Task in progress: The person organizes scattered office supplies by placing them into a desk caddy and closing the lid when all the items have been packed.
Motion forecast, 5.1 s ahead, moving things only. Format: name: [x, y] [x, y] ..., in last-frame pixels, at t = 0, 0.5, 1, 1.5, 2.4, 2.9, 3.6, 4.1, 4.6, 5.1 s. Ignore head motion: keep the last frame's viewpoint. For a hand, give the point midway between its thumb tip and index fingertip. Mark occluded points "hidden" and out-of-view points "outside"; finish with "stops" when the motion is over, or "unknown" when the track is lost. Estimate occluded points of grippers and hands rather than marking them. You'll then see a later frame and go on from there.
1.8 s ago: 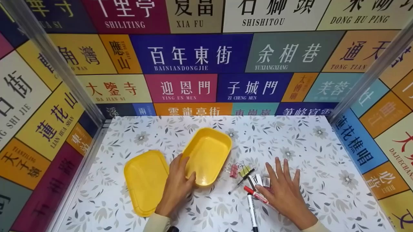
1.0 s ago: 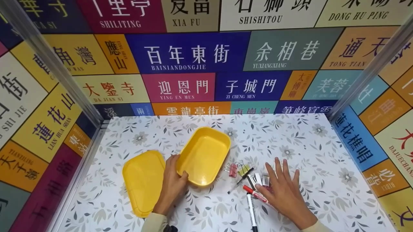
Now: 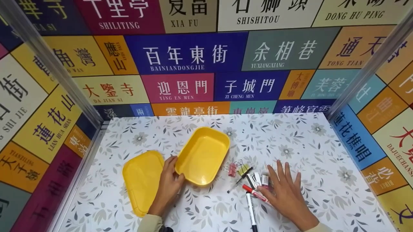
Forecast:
right hand: [267, 173] [269, 175] [271, 177] [271, 178] [273, 180] stops

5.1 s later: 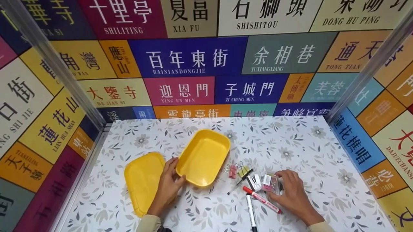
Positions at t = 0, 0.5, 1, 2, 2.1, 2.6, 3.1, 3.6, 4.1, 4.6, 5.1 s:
small clear box of colored pins: [270, 183] [266, 181] [260, 178] [254, 175] [253, 175] [248, 174] [241, 174] [236, 171] [229, 171] [223, 168] [217, 166]
right hand: [275, 181] [271, 179] [265, 175] [259, 173] [259, 173] [254, 172] [248, 172] [243, 170] [235, 168] [229, 166] [221, 163]

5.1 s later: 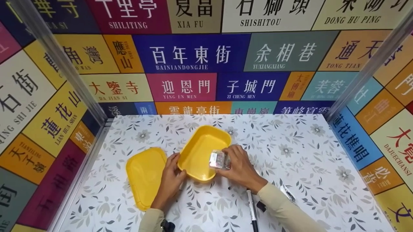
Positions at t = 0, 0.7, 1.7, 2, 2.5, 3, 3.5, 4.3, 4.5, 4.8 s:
small clear box of colored pins: [218, 160] [213, 158] [208, 161] [207, 162] [206, 164] [206, 169] stops
right hand: [223, 158] [217, 157] [214, 159] [213, 160] [212, 162] [213, 159] [220, 158] [234, 160] [236, 162] [240, 164]

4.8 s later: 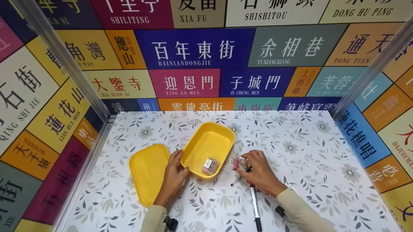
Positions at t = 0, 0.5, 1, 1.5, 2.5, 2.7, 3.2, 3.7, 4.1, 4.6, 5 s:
yellow binder clip: [246, 163] [246, 163] [247, 162] [249, 161] [249, 160] [249, 159] [248, 156] [245, 155] [242, 153] [238, 153] [234, 150]
right hand: [243, 161] [248, 159] [251, 158] [253, 158] [253, 158] [252, 157] [251, 154] [248, 152] [245, 152] [241, 150] [238, 149]

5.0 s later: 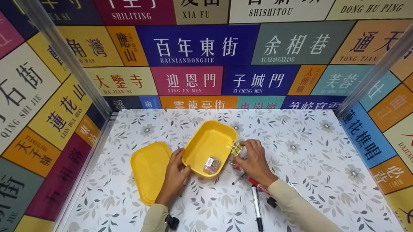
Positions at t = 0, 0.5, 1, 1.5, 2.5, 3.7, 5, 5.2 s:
yellow binder clip: [236, 150] [231, 148] [228, 148] [226, 149] [221, 151] stops
right hand: [240, 148] [235, 146] [231, 145] [229, 146] [231, 146] [247, 160] [253, 176] [254, 178]

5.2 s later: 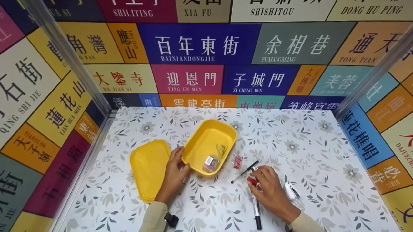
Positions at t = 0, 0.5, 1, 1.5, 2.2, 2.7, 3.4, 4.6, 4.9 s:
red-capped marker: [257, 185] [257, 185] [257, 185] [257, 185] [265, 189] [266, 189] [266, 190] [261, 178] [257, 175]
right hand: [253, 176] [255, 180] [259, 181] [261, 184] [267, 185] [269, 187] [270, 188] [264, 177] [262, 175]

